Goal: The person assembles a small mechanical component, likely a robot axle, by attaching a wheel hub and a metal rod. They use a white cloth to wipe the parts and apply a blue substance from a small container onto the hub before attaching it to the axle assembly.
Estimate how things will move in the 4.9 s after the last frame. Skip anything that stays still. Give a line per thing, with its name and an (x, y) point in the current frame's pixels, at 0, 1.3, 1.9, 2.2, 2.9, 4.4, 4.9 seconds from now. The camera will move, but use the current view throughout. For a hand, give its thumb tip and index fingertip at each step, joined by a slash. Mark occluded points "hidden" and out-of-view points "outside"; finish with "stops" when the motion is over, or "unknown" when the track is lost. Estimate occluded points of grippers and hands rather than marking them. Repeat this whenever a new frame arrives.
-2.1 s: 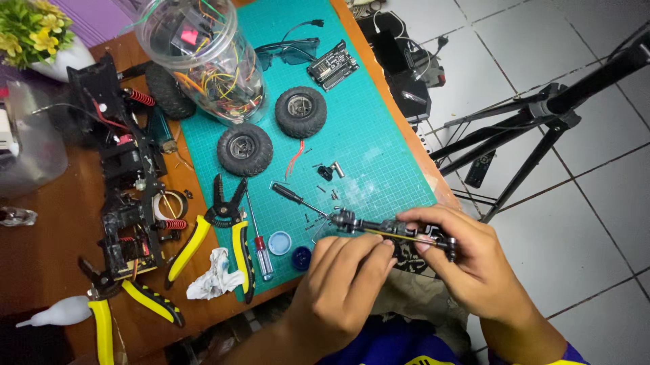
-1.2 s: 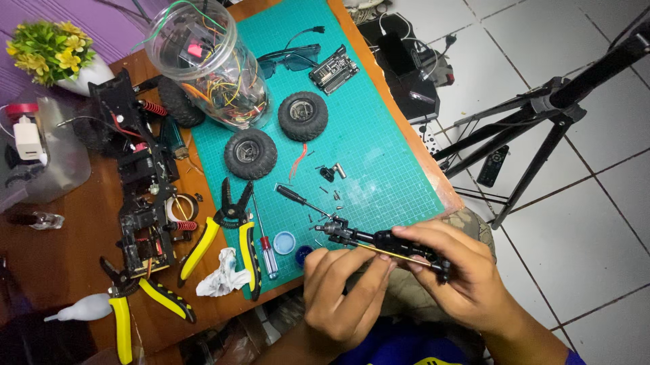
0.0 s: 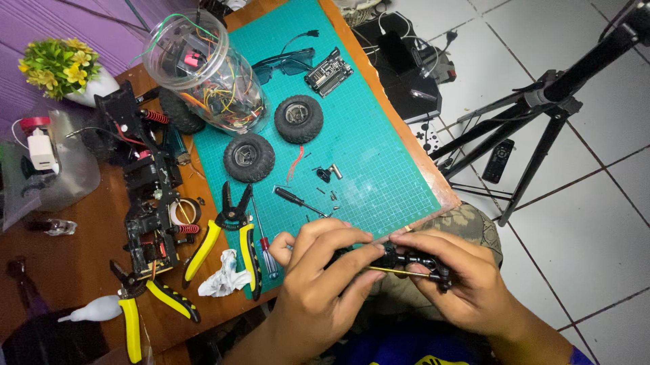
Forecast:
black model axle with brass steering rod: (386, 254) (379, 193) (373, 198) (373, 198) (374, 206) (393, 190) (421, 162)
left hand: (379, 277)/(377, 249) (355, 208)/(359, 182) (357, 208)/(361, 193) (356, 210)/(363, 192) (351, 221)/(346, 190) (366, 217)/(358, 193) (354, 195)/(348, 184)
right hand: (408, 270)/(398, 237) (385, 208)/(399, 186) (376, 210)/(394, 197) (378, 211)/(394, 197) (383, 223)/(404, 208) (404, 196)/(398, 169) (433, 169)/(423, 144)

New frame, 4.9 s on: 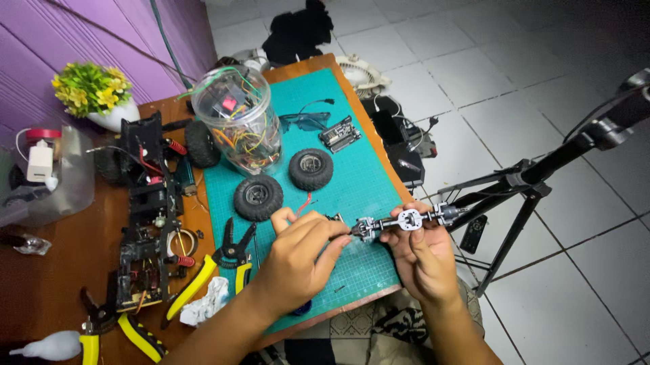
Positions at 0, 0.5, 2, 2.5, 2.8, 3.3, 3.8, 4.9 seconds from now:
black model axle with brass steering rod: (409, 220) (416, 216) (428, 216) (422, 217) (422, 218) (417, 218) (396, 231) (364, 226)
left hand: (350, 245)/(346, 234) (347, 243)/(348, 241) (355, 248)/(353, 247) (357, 249)/(353, 244) (354, 249)/(354, 254) (355, 254)/(352, 258) (272, 325)/(269, 290) outside/(184, 344)
right hand: (419, 228)/(409, 206) (419, 235)/(411, 215) (426, 241)/(418, 217) (430, 239)/(418, 218) (426, 239)/(416, 217) (424, 239)/(414, 217) (418, 237)/(404, 220) (400, 225)/(382, 223)

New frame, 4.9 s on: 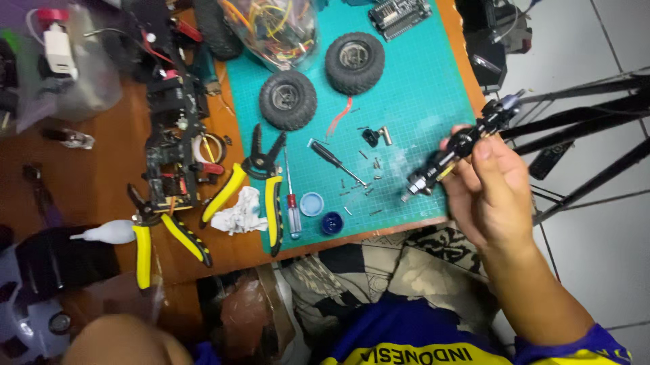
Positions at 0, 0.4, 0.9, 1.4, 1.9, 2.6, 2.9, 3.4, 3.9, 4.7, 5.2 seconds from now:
black model axle with brass steering rod: (463, 142) (423, 182) (401, 189) (381, 188) stops
crumpled white cloth: (240, 214) (240, 214) (243, 204) (244, 203) (265, 214) (359, 247) (335, 263) (370, 259) (331, 266) (372, 260) (379, 263)
small black round hub cover: (371, 137) (371, 137) (371, 137) (371, 137) (384, 156) (398, 206) (404, 230) (418, 239) (428, 242) (416, 243) (412, 247)
left hand: (220, 284)/(214, 250) (234, 256)/(217, 227) (258, 220)/(253, 196) (245, 219)/(233, 201) (273, 226)/(250, 207) (361, 245)/(354, 238) (346, 265)/(338, 249) (379, 261)/(374, 251) (349, 275)/(342, 252) (379, 266)/(373, 247) (381, 267)/(388, 254)
right hand: (485, 144)/(458, 138) (433, 178)/(439, 179) (425, 174)/(447, 150) (405, 159)/(399, 120) (394, 163)/(392, 149) (399, 232)/(396, 223) (413, 225)/(411, 214) (416, 233)/(413, 223) (429, 228)/(423, 220) (422, 233)/(415, 226) (416, 234)/(410, 227)

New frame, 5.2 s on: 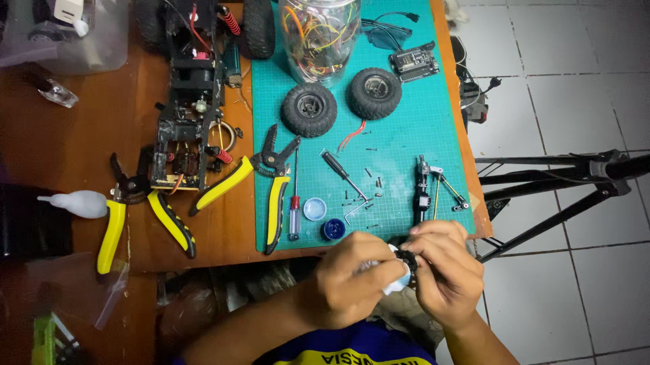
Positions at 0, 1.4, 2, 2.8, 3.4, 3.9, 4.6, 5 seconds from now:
crumpled white cloth: (394, 272) (353, 244) (405, 280) (379, 262) (402, 288) (392, 269) (370, 271) (364, 287)
small black round hub cover: (408, 263) (418, 264) (417, 273) (418, 270) (414, 278) (421, 272) (408, 276) (421, 278)
left hand: (390, 277)/(402, 264) (368, 264)/(363, 230) (396, 280)/(404, 274) (377, 281)/(383, 248) (393, 297)/(401, 287) (385, 282)/(394, 260) (376, 258)/(376, 244) (381, 282)/(372, 266)
right hand: (414, 251)/(412, 244) (411, 259)/(412, 254) (410, 272)/(410, 257) (413, 260)/(413, 252) (407, 268)/(405, 261) (412, 262)/(412, 260) (413, 262)/(410, 259) (417, 263)/(418, 263)

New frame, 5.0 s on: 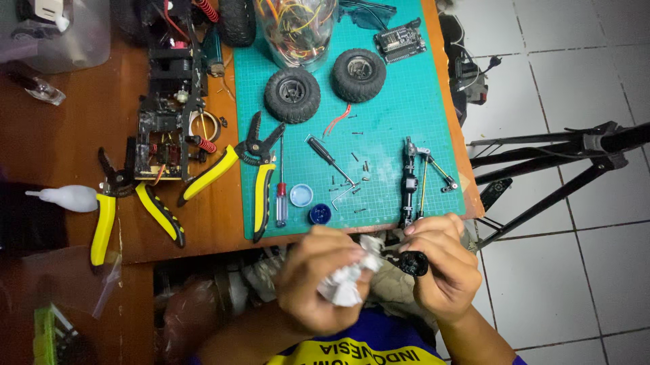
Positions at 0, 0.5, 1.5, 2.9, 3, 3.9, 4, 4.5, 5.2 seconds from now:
crumpled white cloth: (350, 274) (380, 287) (355, 270) (347, 254) (361, 260) (357, 258) (365, 269) (383, 277) (373, 275)
small black round hub cover: (412, 264) (406, 264) (408, 263) (413, 259) (414, 260) (410, 263) (411, 267) (408, 266) (434, 274)
left hand: (368, 268)/(356, 252) (377, 295)/(388, 261) (364, 268)/(370, 249) (363, 252)/(362, 234) (373, 258)/(373, 237) (368, 265)/(370, 242) (379, 276)/(378, 248) (391, 278)/(388, 255) (392, 273)/(387, 245)
right hand: (409, 250)/(409, 249) (421, 249)/(413, 244) (417, 254)/(412, 244) (408, 257)/(408, 250) (408, 258)/(409, 248) (417, 253)/(415, 245) (412, 255)/(414, 247) (405, 259)/(410, 248) (433, 279)/(427, 267)

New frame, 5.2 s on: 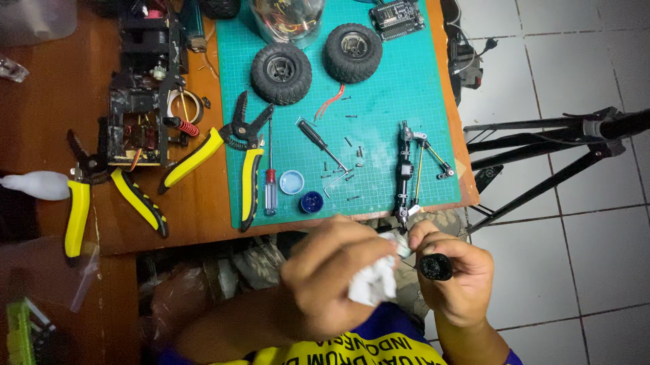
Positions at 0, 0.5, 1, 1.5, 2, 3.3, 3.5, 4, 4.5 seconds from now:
crumpled white cloth: (377, 274) (411, 260) (391, 268) (352, 240) (396, 290) (408, 289) (367, 263) (393, 275) (405, 280)
small black round hub cover: (436, 267) (430, 258) (420, 256) (445, 269) (446, 278) (426, 266) (426, 261) (424, 263) (430, 268)
left hand: (396, 270)/(393, 243) (405, 276)/(421, 255) (391, 265)/(409, 250) (367, 242)/(372, 240) (410, 300)/(414, 267) (397, 291)/(422, 271) (389, 264)/(394, 250) (395, 279)/(409, 255) (413, 281)/(424, 260)
right hand: (435, 273)/(428, 260) (427, 262)/(426, 245) (427, 251)/(430, 247) (449, 272)/(453, 261) (447, 288)/(443, 273) (430, 269)/(434, 258) (436, 267)/(439, 255) (426, 265)/(434, 257) (431, 275)/(441, 264)

